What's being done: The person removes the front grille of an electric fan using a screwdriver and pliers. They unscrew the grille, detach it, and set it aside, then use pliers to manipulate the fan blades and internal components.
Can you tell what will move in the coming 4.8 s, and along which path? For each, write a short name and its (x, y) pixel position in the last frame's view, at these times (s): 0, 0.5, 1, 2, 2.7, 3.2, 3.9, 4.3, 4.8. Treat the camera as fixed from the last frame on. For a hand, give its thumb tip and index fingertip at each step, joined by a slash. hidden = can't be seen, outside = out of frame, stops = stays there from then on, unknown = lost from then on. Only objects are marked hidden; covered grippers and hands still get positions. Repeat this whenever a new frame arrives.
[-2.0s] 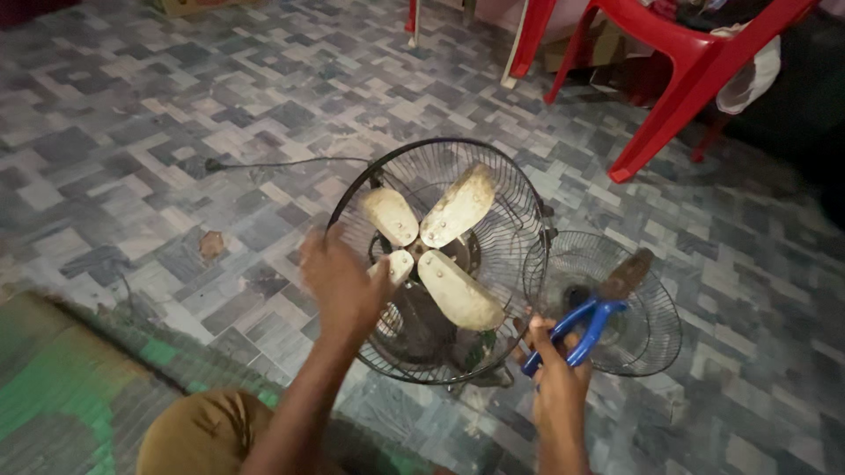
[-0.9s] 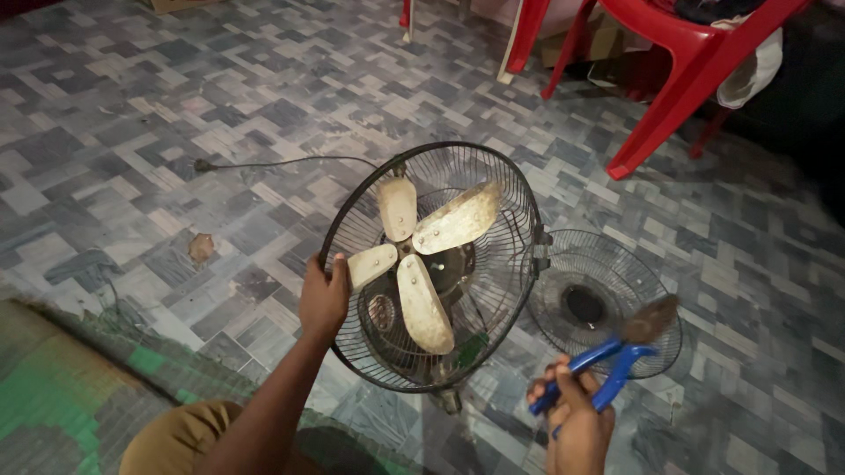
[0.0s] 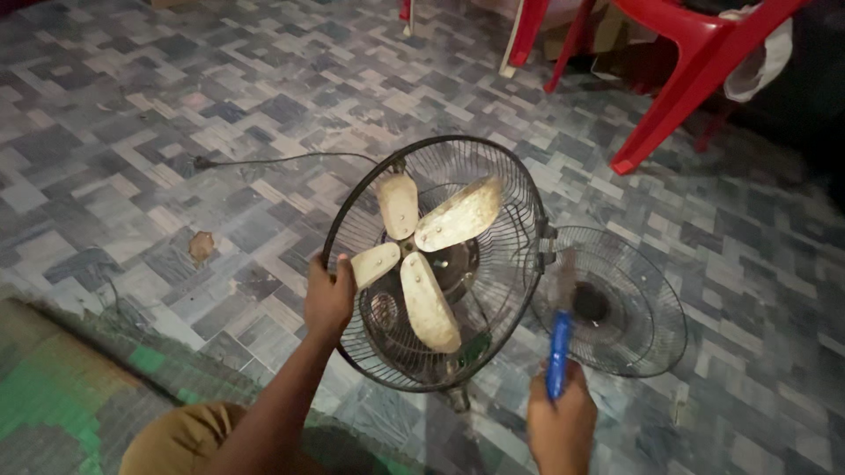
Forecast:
electric fan with cream blades: (417, 256) (417, 259) (418, 254) (417, 256) (427, 255) (433, 268) (436, 269) (446, 266) (456, 269)
blue-handled pliers: (562, 323) (570, 327) (552, 340) (612, 290) (609, 263) (624, 263) (633, 264) (642, 244) (640, 219)
left hand: (345, 252)/(324, 248) (344, 257)/(328, 260) (344, 256)/(331, 261) (336, 259)/(335, 272) (333, 274)/(339, 262) (336, 307)/(339, 292) (325, 293)/(324, 305) (339, 298)/(340, 310) (356, 322)/(348, 325)
right hand: (541, 372)/(554, 359) (553, 342)/(533, 363) (542, 356)/(522, 375) (527, 311)/(551, 305) (530, 306)/(555, 294) (564, 302)/(580, 299) (569, 301)/(583, 296) (586, 280)/(595, 278) (595, 253)/(602, 255)

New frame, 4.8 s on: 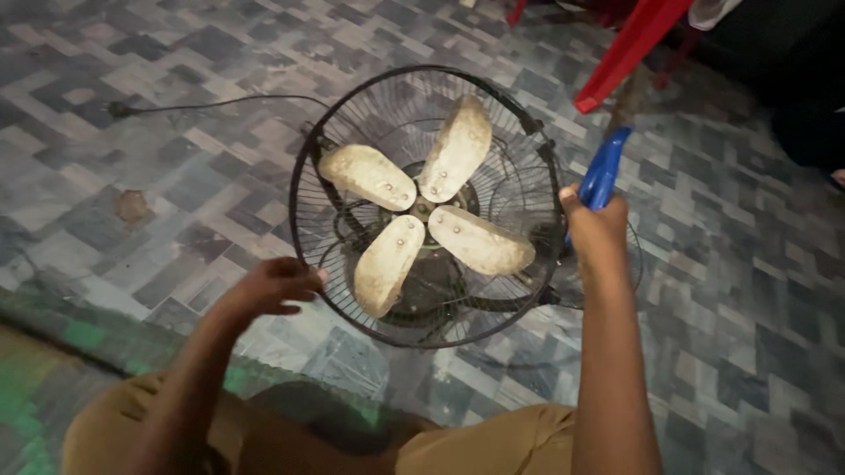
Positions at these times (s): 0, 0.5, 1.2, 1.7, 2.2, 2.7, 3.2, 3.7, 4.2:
electric fan with cream blades: (424, 215) (431, 216) (438, 212) (439, 216) (439, 214) (441, 216) (440, 211) (409, 207) (416, 187)
blue-handled pliers: (609, 153) (602, 131) (588, 115) (596, 123) (608, 128) (640, 182) (687, 274) (592, 282) (526, 316)
left hand: (321, 277)/(312, 282) (303, 221)/(306, 208) (314, 178)/(286, 180) (304, 186)/(285, 173) (307, 182)/(285, 174) (312, 188)/(293, 178) (310, 186)/(285, 172) (279, 190)/(262, 181) (281, 184)/(257, 173)
right hand: (564, 191)/(571, 193) (567, 170)/(574, 168) (563, 156)/(575, 151) (562, 151)/(572, 151) (566, 150)/(569, 152) (588, 188)/(585, 186) (637, 279)/(638, 288) (562, 303)/(568, 315) (516, 346)/(539, 358)

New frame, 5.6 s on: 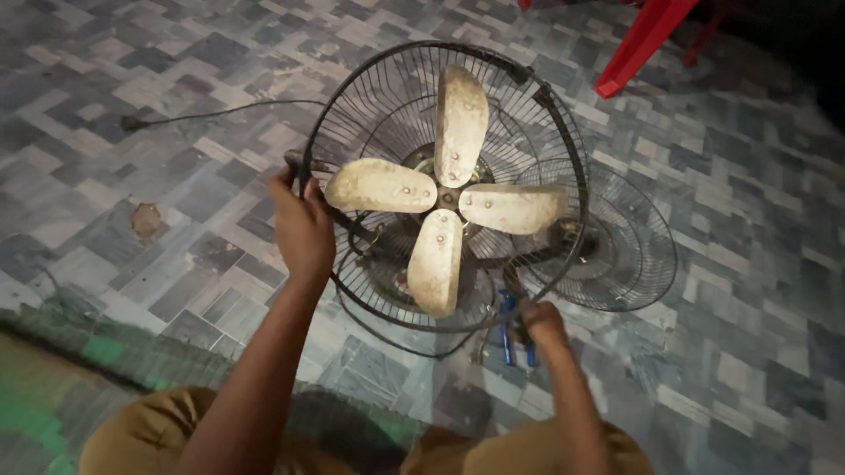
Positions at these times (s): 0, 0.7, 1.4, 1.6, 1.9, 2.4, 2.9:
green-handled screwdriver: (512, 314) (510, 332) (501, 342) (494, 333) (498, 335) (499, 324) (502, 317)
left hand: (311, 183)/(289, 171) (370, 267)/(363, 268) (380, 279)/(384, 272) stops
right hand: (519, 302)/(517, 314) (509, 347)/(505, 318) (509, 359)/(498, 339) (514, 349)/(489, 323) (520, 353)/(505, 332) (512, 340)/(499, 316) (509, 334)/(495, 311)

